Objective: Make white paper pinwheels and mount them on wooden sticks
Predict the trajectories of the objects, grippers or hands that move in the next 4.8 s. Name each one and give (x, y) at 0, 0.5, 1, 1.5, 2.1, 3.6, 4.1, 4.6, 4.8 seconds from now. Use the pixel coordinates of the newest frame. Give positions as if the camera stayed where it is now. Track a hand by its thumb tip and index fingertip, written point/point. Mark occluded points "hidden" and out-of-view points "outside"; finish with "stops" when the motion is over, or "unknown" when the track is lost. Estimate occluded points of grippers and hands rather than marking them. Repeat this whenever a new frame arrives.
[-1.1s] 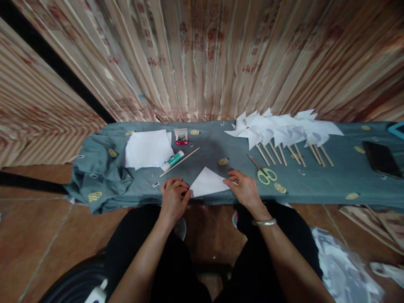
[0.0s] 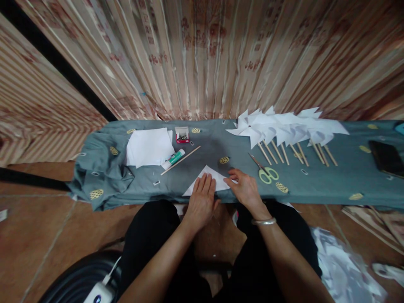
white square paper sheet: (209, 179) (210, 179) (210, 178) (210, 178) (210, 181) (214, 177) (203, 175) (219, 177) (220, 175)
left hand: (217, 199)/(215, 181) (214, 200)/(215, 181) (209, 196)/(214, 180) (209, 195)/(214, 181) (189, 193)/(200, 182) (208, 193)/(216, 184) (192, 183)/(200, 178) (208, 189)/(217, 183) (209, 188)/(217, 182)
right hand: (226, 178)/(227, 173) (229, 178)/(229, 171) (224, 202)/(214, 190) (225, 202)/(214, 190) (238, 201)/(229, 190) (219, 189)/(214, 187) (238, 183)/(232, 180) (242, 181)/(225, 190) (231, 183)/(228, 192)

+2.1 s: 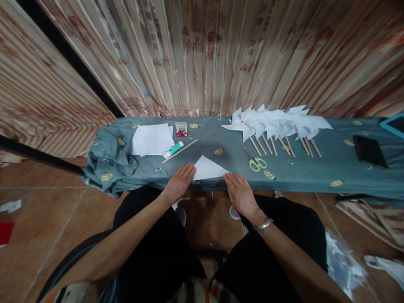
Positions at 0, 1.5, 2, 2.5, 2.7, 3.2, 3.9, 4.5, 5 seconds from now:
white square paper sheet: (205, 169) (208, 164) (198, 162) (210, 161) (211, 160) (228, 161) (208, 156) (224, 165) (223, 166)
left hand: (186, 180)/(196, 170) (202, 177)/(209, 171) (188, 168)/(196, 165) (201, 171)/(209, 167) (202, 170)/(209, 166) (181, 158)/(184, 156) (200, 158)/(196, 156) (214, 164)/(213, 162) (211, 158)/(215, 162)
right hand: (229, 186)/(222, 177) (211, 173)/(208, 172) (228, 168)/(223, 166) (228, 163)/(216, 173) (220, 165)/(219, 175) (237, 163)/(235, 169) (215, 171)/(213, 166) (238, 152)/(231, 157) (221, 163)/(218, 162)

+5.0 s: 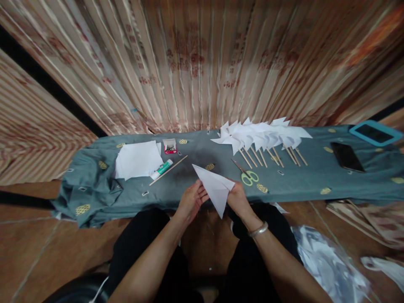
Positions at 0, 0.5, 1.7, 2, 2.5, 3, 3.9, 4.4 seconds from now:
white square paper sheet: (216, 186) (211, 192) (201, 181) (203, 181) (208, 180) (206, 182) (191, 163) (193, 161)
green-handled scissors: (246, 174) (246, 174) (246, 174) (246, 174) (246, 174) (243, 172) (232, 174) (231, 179)
left hand: (203, 178)/(207, 182) (206, 192)/(205, 182) (195, 174)/(196, 162) (195, 175)/(193, 159) (205, 196)/(211, 190) (196, 188)/(192, 171) (183, 172)/(178, 162) (180, 164)/(179, 165)
right hand: (213, 183)/(211, 182) (217, 182)/(215, 178) (217, 186)/(205, 176) (219, 186)/(208, 179) (226, 194)/(213, 186) (245, 176)/(245, 169) (233, 181)/(232, 176) (234, 177)/(226, 180)

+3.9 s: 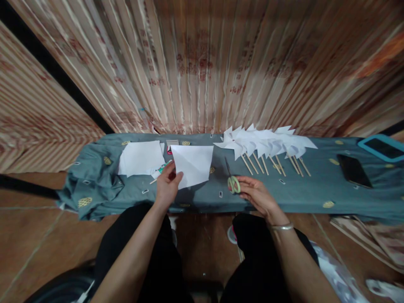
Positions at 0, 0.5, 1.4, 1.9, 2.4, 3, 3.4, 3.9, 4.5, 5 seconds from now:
white square paper sheet: (192, 165) (194, 164) (209, 162) (204, 166) (187, 155) (188, 156) stops
green-handled scissors: (232, 179) (231, 184) (233, 161) (227, 168) (216, 196) (213, 198) stops
left hand: (184, 173)/(180, 163) (181, 165)/(180, 166) (198, 175)/(197, 164) (199, 170)/(192, 165) (183, 161)/(179, 158) (189, 167)/(181, 156) (191, 168)/(182, 155) (192, 168)/(182, 155) (190, 168)/(183, 156) (190, 169)/(185, 158)
right hand: (233, 186)/(232, 181) (233, 182)/(226, 185) (222, 165)/(228, 161) (218, 170)/(224, 163) (208, 200)/(206, 194) (207, 201)/(202, 199) (208, 200)/(203, 199) (208, 201)/(203, 199) (207, 205)/(202, 199) (207, 205)/(202, 199)

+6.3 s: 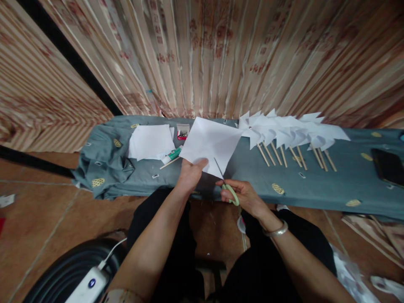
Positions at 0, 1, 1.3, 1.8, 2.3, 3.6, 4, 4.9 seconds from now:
white square paper sheet: (210, 146) (216, 148) (216, 149) (217, 149) (216, 149) (228, 170) (240, 156) (206, 142)
green-handled scissors: (227, 185) (228, 182) (229, 182) (229, 182) (229, 183) (267, 162) (271, 162) (241, 176)
left hand: (208, 159)/(203, 145) (214, 162)/(208, 151) (215, 163)/(209, 153) (215, 163)/(209, 152) (214, 163)/(209, 152) (216, 181)/(217, 171) (218, 161)/(226, 162) (197, 146)/(193, 139)
right hand: (220, 192)/(215, 187) (219, 192)/(225, 191) (221, 190)/(225, 191) (220, 191)/(225, 193) (220, 191)/(221, 191) (258, 163)/(252, 160) (255, 159)/(257, 157) (237, 174)/(227, 175)

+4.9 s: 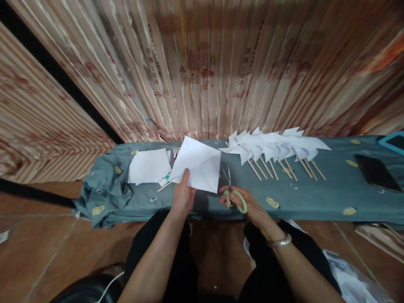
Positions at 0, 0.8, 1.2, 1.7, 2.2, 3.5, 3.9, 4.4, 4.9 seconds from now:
green-handled scissors: (232, 194) (225, 211) (225, 210) (224, 210) (223, 209) (223, 207) stops
right hand: (227, 193)/(221, 193) (218, 216)/(214, 216) (217, 215)/(214, 215) (217, 215)/(214, 215) (216, 216)/(213, 216) (215, 214)/(214, 213) stops

